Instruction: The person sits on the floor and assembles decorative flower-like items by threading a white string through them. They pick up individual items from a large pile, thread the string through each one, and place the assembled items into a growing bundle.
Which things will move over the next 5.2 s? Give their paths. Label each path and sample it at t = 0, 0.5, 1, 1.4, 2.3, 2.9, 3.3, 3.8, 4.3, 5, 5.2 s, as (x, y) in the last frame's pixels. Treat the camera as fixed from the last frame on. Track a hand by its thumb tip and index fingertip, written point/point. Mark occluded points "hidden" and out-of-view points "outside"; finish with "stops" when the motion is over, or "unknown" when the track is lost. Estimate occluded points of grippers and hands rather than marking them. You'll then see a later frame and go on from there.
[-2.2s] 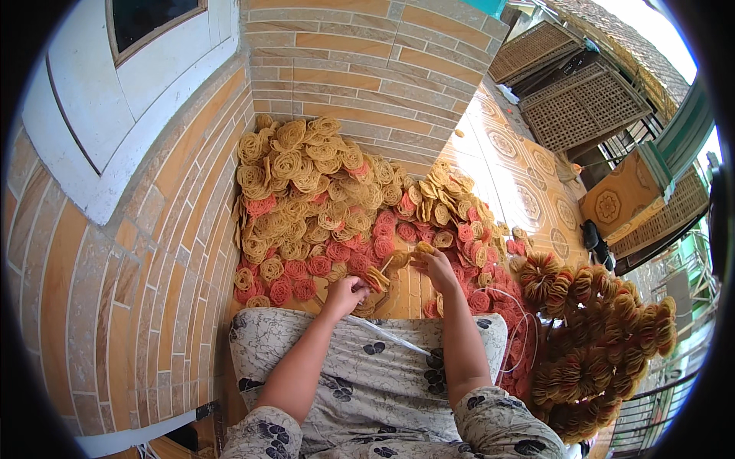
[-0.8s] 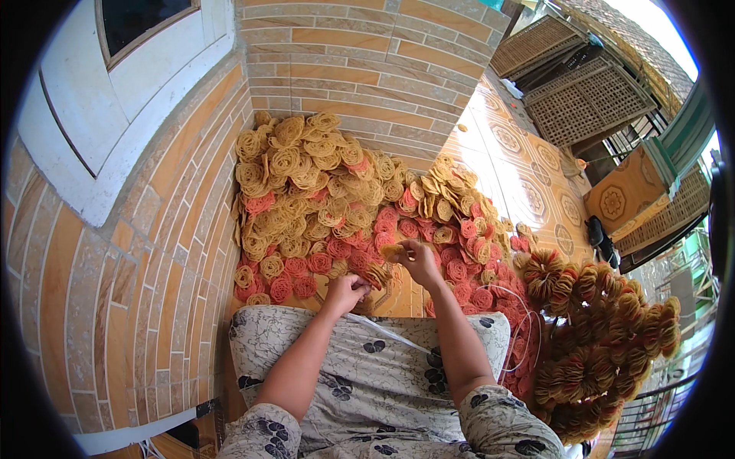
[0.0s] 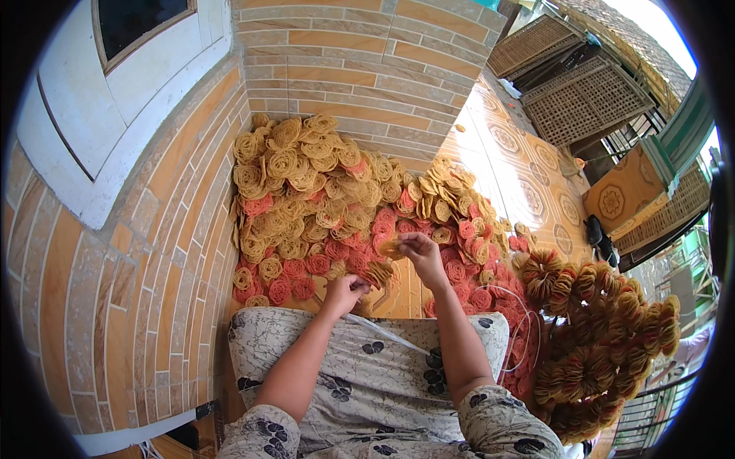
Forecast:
needle and white string with threaded rosettes: (374, 274) (370, 275) (379, 294) (370, 300) (372, 303) stops
yellow rosette: hidden hidden hidden (442, 290) (398, 249) (384, 256) (369, 279) (370, 279) hidden hidden hidden
red rosette: hidden hidden hidden hidden hidden hidden hidden hidden (426, 290) (408, 256) (403, 265)
left hand: (368, 287)/(366, 286) (358, 266)/(359, 254) (383, 279)/(385, 282) (367, 272)/(375, 276) (376, 281)/(380, 285) (369, 276)/(372, 278) (367, 282)/(371, 285) (368, 281)/(373, 285) (375, 287)/(379, 289) stops
right hand: (402, 244)/(401, 236) (383, 260)/(381, 255) (419, 260)/(421, 247) (439, 298)/(442, 272) (407, 244)/(398, 244) (399, 245)/(396, 238) (396, 259)/(402, 256) (393, 255)/(398, 252) (422, 285)/(427, 276) (413, 263)/(416, 256) (411, 270)/(414, 263)

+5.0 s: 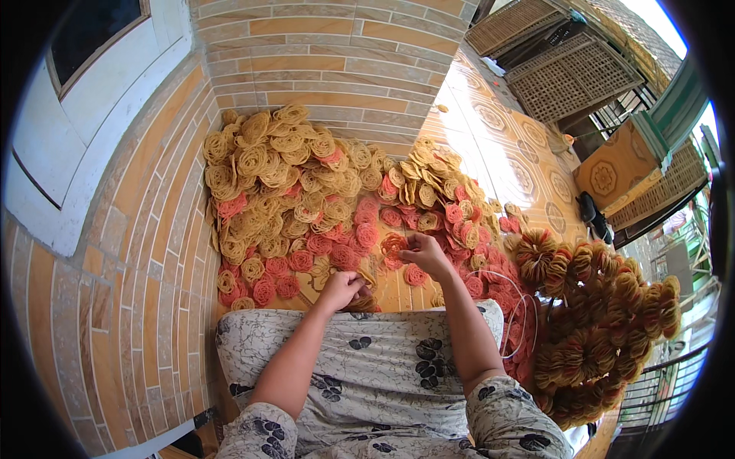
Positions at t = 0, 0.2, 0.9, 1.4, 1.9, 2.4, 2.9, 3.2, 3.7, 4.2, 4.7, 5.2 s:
needle and white string with threaded rosettes: (361, 298) (361, 299) (364, 296) (361, 296) (375, 287) (351, 291) (343, 286) (350, 287) (358, 291) stops
red rosette: (394, 246) (389, 255) (373, 274) hidden hidden hidden hidden hidden hidden hidden hidden hidden
red rosette: hidden hidden (393, 249) (373, 266) hidden hidden hidden hidden hidden hidden hidden hidden
handful of yellow rosettes: hidden hidden hidden hidden hidden (416, 173) (406, 213) (407, 224) (382, 227) (381, 228) (383, 234) (373, 239)
left hand: (364, 280)/(367, 285) (364, 280)/(367, 283) (365, 280)/(369, 284) (364, 276)/(366, 275) (365, 267)/(369, 262) (344, 264)/(350, 266) (329, 252)/(336, 266) (336, 262)/(344, 267) (359, 271)/(364, 280) (359, 266)/(364, 273) (356, 263)/(362, 272) (364, 271)/(369, 280)
right hand: (399, 252)/(403, 245) (397, 260)/(400, 252) (403, 246)/(405, 246) (390, 244)/(392, 248) (380, 242)/(382, 242) (410, 183)/(418, 157) (404, 223)/(406, 205) (410, 222)/(409, 218) (386, 229)/(387, 222) (385, 228)/(384, 217) (396, 223)/(384, 220) (387, 226)/(374, 225)

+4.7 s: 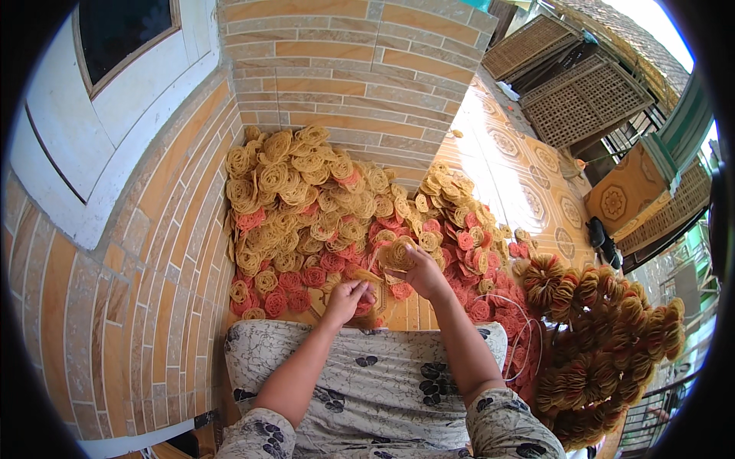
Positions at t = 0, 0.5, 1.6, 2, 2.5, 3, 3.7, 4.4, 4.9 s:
handful of yellow rosettes: (395, 256) (385, 260) (387, 256) (376, 275) hidden hidden hidden hidden hidden
yellow rosette: hidden hidden hidden hidden hidden (389, 262) (364, 276) (366, 279) hidden
left hand: (367, 283)/(373, 291) (375, 290)/(378, 299) (373, 288)/(379, 296) (372, 287)/(378, 296) (378, 282)/(382, 277) (365, 287)/(367, 290) stops
right hand: (408, 246)/(396, 242) (399, 248)/(387, 246) (397, 256)/(395, 236) (391, 256)/(390, 239) (391, 259)/(394, 243) (394, 261)/(400, 258) (387, 266)/(387, 256) (399, 252)/(403, 252) (401, 248)/(400, 248)

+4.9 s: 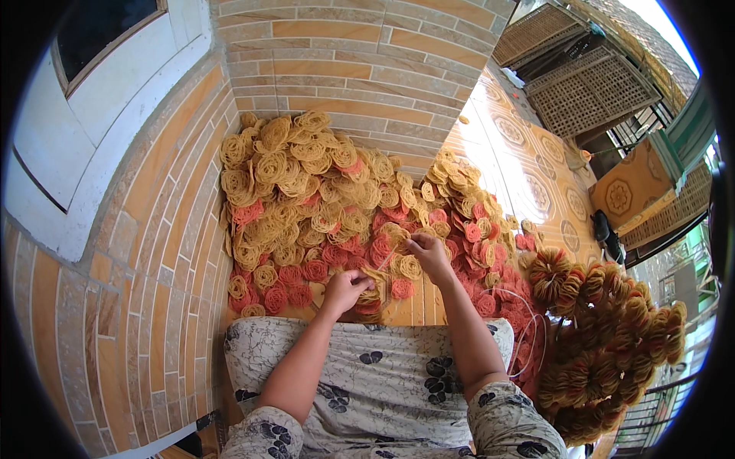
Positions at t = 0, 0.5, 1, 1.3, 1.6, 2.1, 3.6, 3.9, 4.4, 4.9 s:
yellow rosette: (396, 239) (368, 268) hidden hidden hidden hidden hidden hidden hidden hidden
red rosette: hidden (394, 253) (381, 239) (366, 258) hidden hidden hidden hidden hidden hidden
red rosette: hidden hidden hidden hidden (389, 255) (388, 236) hidden hidden hidden hidden
yellow rosette: hidden hidden hidden hidden hidden hidden (402, 268) (406, 232) (375, 266) (375, 265)
yellow rosette: hidden hidden hidden hidden hidden hidden hidden hidden (407, 257) (403, 233)
left hand: (369, 280)/(368, 280) (363, 277)/(363, 277) (363, 276)/(364, 278) (359, 275)/(361, 276) (356, 273)/(357, 274) (364, 277)/(364, 277) (362, 255)/(366, 258) (373, 267)/(374, 269) stops
right hand: (406, 239)/(405, 239) (390, 252)/(399, 241) (389, 246)/(394, 242) (384, 263)/(386, 256) (387, 256)/(395, 241) (400, 229)/(399, 233) (411, 259)/(416, 252) (414, 235)/(416, 234) (401, 263)/(408, 254) (406, 240)/(412, 238)

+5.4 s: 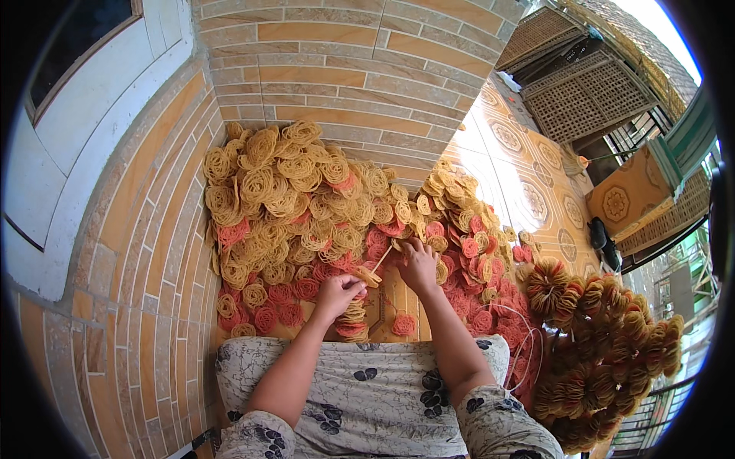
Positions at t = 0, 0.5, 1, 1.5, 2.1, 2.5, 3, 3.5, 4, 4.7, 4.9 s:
yellow rosette: (401, 246) (393, 243) (379, 268) hidden hidden hidden hidden hidden hidden hidden hidden
yellow rosette: hidden hidden (416, 256) (401, 250) hidden hidden hidden hidden hidden hidden hidden
yellow rosette: hidden hidden hidden hidden (401, 248) (402, 247) (400, 250) (376, 268) hidden hidden hidden
right hand: (404, 258)/(406, 245) (400, 248)/(398, 256) (417, 265)/(418, 254) (412, 248)/(412, 248) (413, 244)/(415, 247) (413, 243)/(416, 246) (408, 248)/(411, 246) (389, 267)/(392, 264) (384, 261)/(391, 242) (422, 242)/(414, 236) (416, 243)/(411, 234)

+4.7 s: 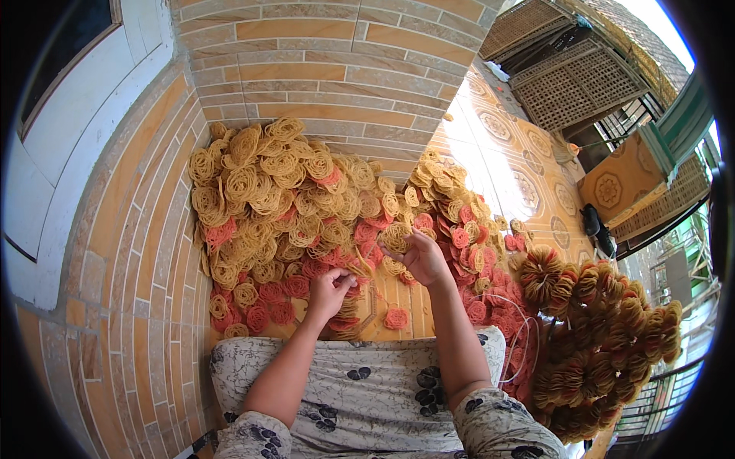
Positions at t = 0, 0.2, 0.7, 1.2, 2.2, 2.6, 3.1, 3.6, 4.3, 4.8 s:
yellow rosette: (395, 238) (398, 236) (396, 236) (393, 240) (360, 262) hidden hidden hidden hidden hidden
yellow rosette: hidden hidden hidden hidden hidden (391, 239) (385, 243) (377, 237) hidden hidden
yellow rosette: hidden hidden hidden hidden hidden hidden hidden hidden (388, 237) (370, 259)
right hand: (410, 234)/(402, 228) (405, 236)/(399, 226) (404, 235)/(398, 224) (396, 239)/(390, 225) (383, 260)/(375, 236) (396, 245)/(394, 246) (400, 248)/(387, 235) (377, 251)/(372, 243) (401, 235)/(402, 233) (397, 257)/(402, 248)

